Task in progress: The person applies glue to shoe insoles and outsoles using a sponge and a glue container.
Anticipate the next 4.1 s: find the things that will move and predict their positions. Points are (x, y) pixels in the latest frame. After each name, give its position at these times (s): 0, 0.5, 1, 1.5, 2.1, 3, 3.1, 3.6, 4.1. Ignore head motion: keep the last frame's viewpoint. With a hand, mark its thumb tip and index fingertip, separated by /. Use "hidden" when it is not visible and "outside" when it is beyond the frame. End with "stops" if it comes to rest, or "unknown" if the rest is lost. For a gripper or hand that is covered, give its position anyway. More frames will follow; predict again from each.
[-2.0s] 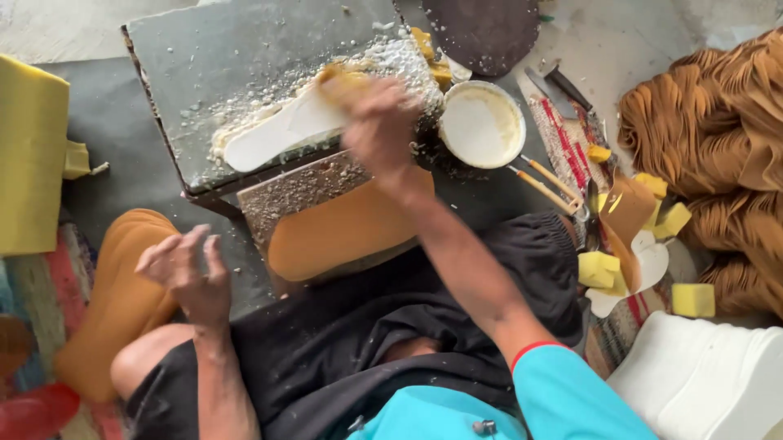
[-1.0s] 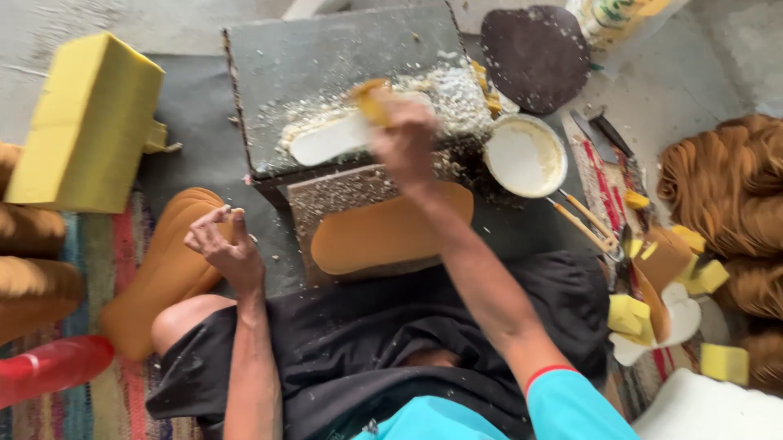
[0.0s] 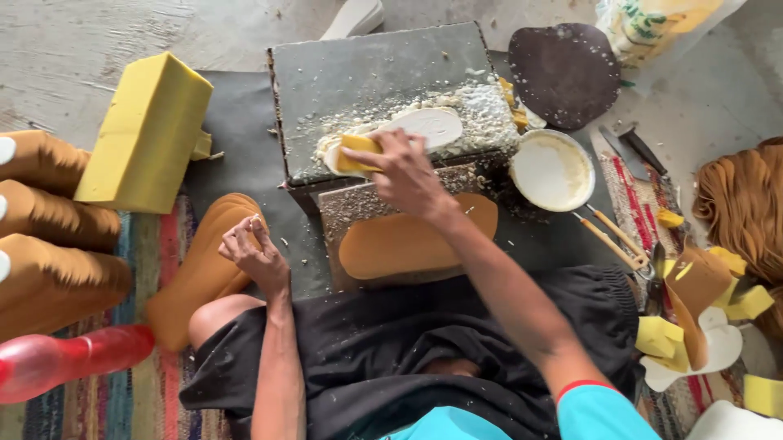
yellow glue sponge: (358, 153) (372, 145) (502, 126) (487, 119) (485, 106) (516, 122) stops
white foam insole: (394, 136) (394, 136) (394, 136) (394, 136) (394, 136) (423, 140) (425, 126) (464, 35) (455, 239)
left hand: (256, 220)/(256, 219) (262, 221)/(263, 223) (287, 225)/(277, 221) (303, 212)/(275, 190) (326, 192)/(298, 157) (361, 140)/(371, 131) (367, 99)/(379, 89) (395, 45)/(378, 46) (387, 259)/(388, 242)
right hand: (375, 171)/(346, 154) (381, 169)/(361, 140) (508, 145)/(508, 114) (483, 139)/(492, 110) (482, 121)/(485, 93) (573, 255)/(579, 249) (571, 253)/(576, 247) (570, 251)/(582, 247) (520, 214)/(527, 188)

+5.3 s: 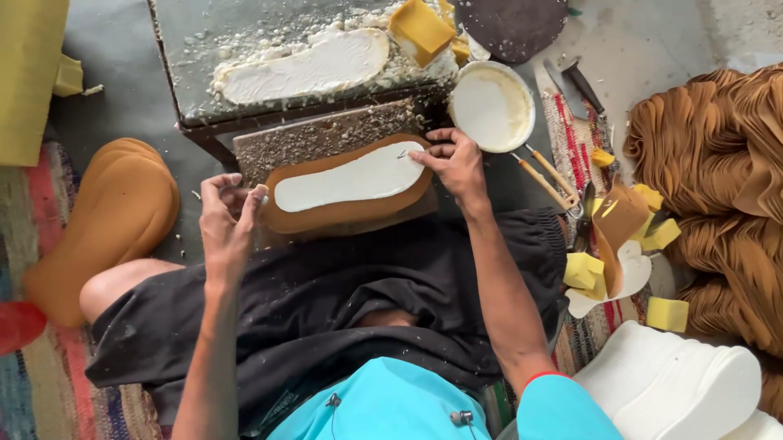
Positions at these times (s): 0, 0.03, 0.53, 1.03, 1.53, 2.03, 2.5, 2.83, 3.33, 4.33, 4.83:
white foam insole: (350, 180) (350, 180) (347, 178) (346, 185) (349, 184) (349, 185) (353, 177) (336, 190) (339, 185) (293, 206) (380, 180)
brown sole sheet: (104, 235) (104, 235) (104, 235) (104, 235) (104, 235) (104, 235) (104, 235) (104, 235) (94, 211) (341, 180) (318, 205)
left hand: (264, 191)/(242, 180) (264, 190)/(244, 181) (282, 194)/(266, 194) (286, 202)/(254, 196) (284, 201)/(252, 193) (285, 205)/(253, 198) (273, 194)/(269, 153) (96, 209)/(49, 208) (74, 198)/(58, 201) (373, 214)/(405, 184) (301, 234)/(338, 209)
right hand: (414, 155)/(430, 137) (414, 156)/(431, 138) (410, 155)/(427, 141) (415, 162)/(410, 155) (415, 208)/(363, 180) (412, 208)/(364, 179) (415, 207)/(375, 173) (409, 195)/(388, 168) (412, 200)/(392, 165) (429, 191)/(416, 151) (423, 193)/(409, 160)

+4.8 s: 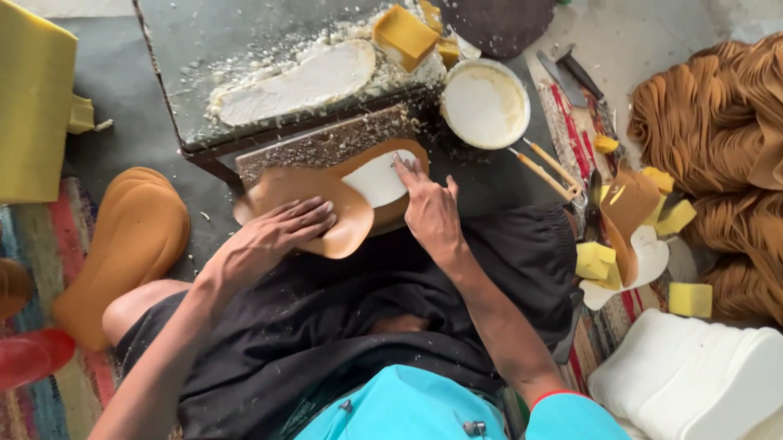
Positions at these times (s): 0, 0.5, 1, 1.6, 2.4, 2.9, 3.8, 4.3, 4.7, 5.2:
white foam insole: (373, 181) (337, 191) (375, 167) (329, 192) hidden hidden hidden hidden hidden hidden
brown sole sheet: (306, 210) (206, 134) (310, 206) (284, 289) (333, 183) stops
stack of white insoles: (722, 379) (722, 379) (722, 379) (722, 379) (722, 379) (722, 379) (722, 379) (722, 372) (719, 362) (705, 318)
left hand: (298, 241)/(332, 213) (228, 180)/(228, 156) (339, 239)/(367, 206) (296, 253)/(318, 225) (259, 212)/(252, 194) (207, 212)/(210, 213) (117, 242)/(155, 233) (112, 234)/(155, 230) (124, 221)/(151, 235) (425, 277)/(401, 212)
right hand: (417, 190)/(399, 158) (409, 192)/(412, 142) (416, 185)/(423, 133) (350, 278)/(348, 228) (402, 156)/(405, 148) (441, 174)/(452, 173) (672, 381)/(735, 395) (704, 398)/(703, 376) unknown

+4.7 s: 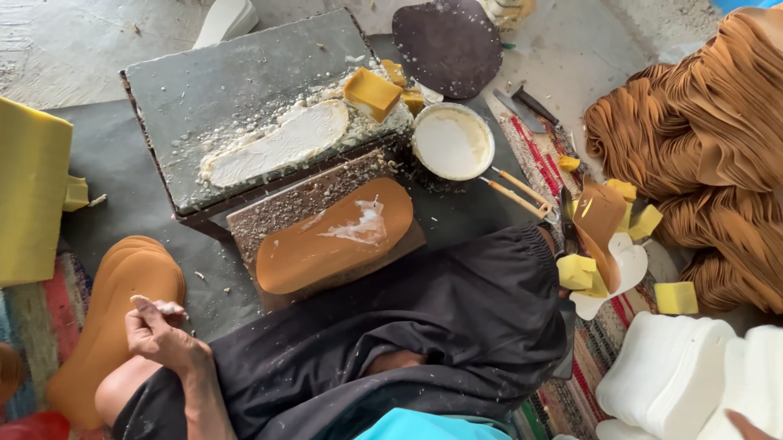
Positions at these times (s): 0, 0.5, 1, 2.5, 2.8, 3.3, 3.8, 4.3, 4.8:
stack of white insoles: (705, 347) (625, 278) (149, 151) (79, 13) (166, 110) (179, 99) (186, 92) (193, 86) (235, 124)
left hand: (139, 299)/(163, 310) (423, 308)/(392, 252) (197, 179)/(86, 133) (135, 50)/outside (210, 135)/(145, 72) (215, 124)/(149, 58) unknown

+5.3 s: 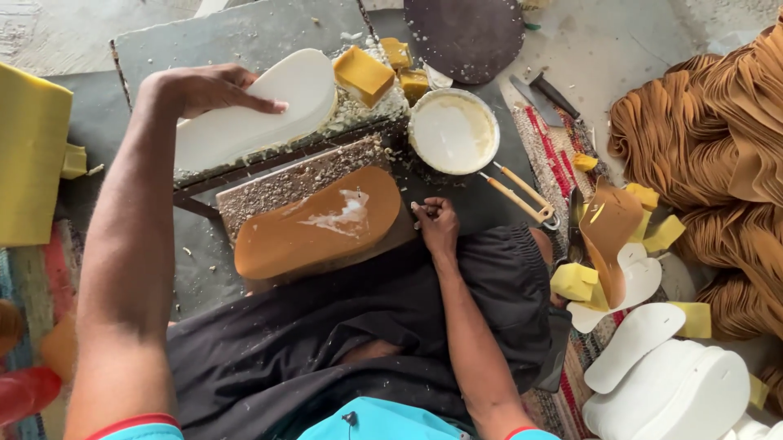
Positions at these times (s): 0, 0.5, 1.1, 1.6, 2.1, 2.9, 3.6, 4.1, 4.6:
yellow glue sponge: (363, 73) (363, 73) (368, 63) (470, 120) (490, 129) (283, 71) (236, 84) (275, 77) (223, 132)
stack of white insoles: (254, 119) (255, 108) (255, 108) (254, 104) (251, 112) (235, 125) (229, 108) (269, 113) (292, 115)
left hand: (277, 109)/(262, 91) (231, 173)/(199, 70) (199, 167)/(192, 140) (192, 158)/(196, 133) (194, 165)/(195, 137) (183, 166)/(205, 155) (180, 161)/(201, 149) unknown
right hand: (415, 204)/(427, 201) (420, 202)/(429, 202) (367, 81)/(375, 49) (470, 133)/(476, 106) (500, 132)/(500, 115) (310, 90)/(292, 72) (280, 99)/(246, 76) (274, 119)/(269, 89) (243, 171)/(230, 131)

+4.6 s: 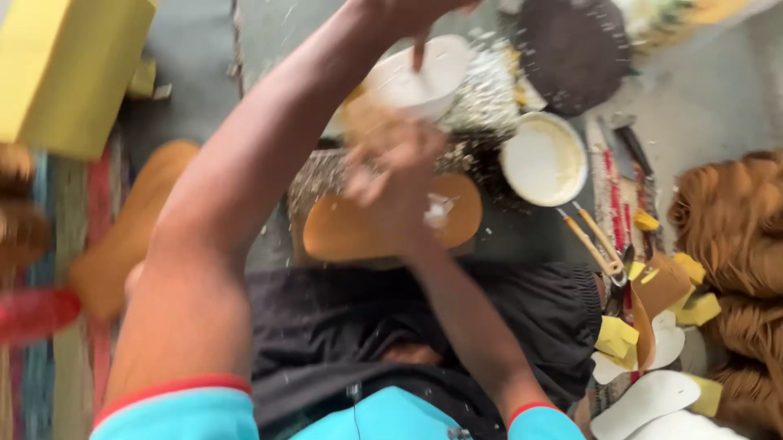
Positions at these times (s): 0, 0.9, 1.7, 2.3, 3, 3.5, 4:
yellow glue sponge: (365, 116) (562, 214) (420, 55) (419, 98) stops
stack of white insoles: (398, 88) (361, 112) stops
white foam insole: (398, 79) (394, 93) (256, 194) (349, 299) (383, 222) (373, 242) (376, 280)
left hand: (442, 39)/outside (298, 135)/(285, 71) (146, 251)/(130, 246) (242, 295)/(217, 269) (287, 242)/(255, 200) (276, 257)/(236, 213) (269, 273)/(240, 248)
right hand: (352, 152)/(356, 107) (579, 239)/(577, 209) (420, 86)/(428, 45) (432, 261)/(442, 237) (451, 215)/(465, 194) (447, 240)/(458, 228) (460, 263)/(469, 260)

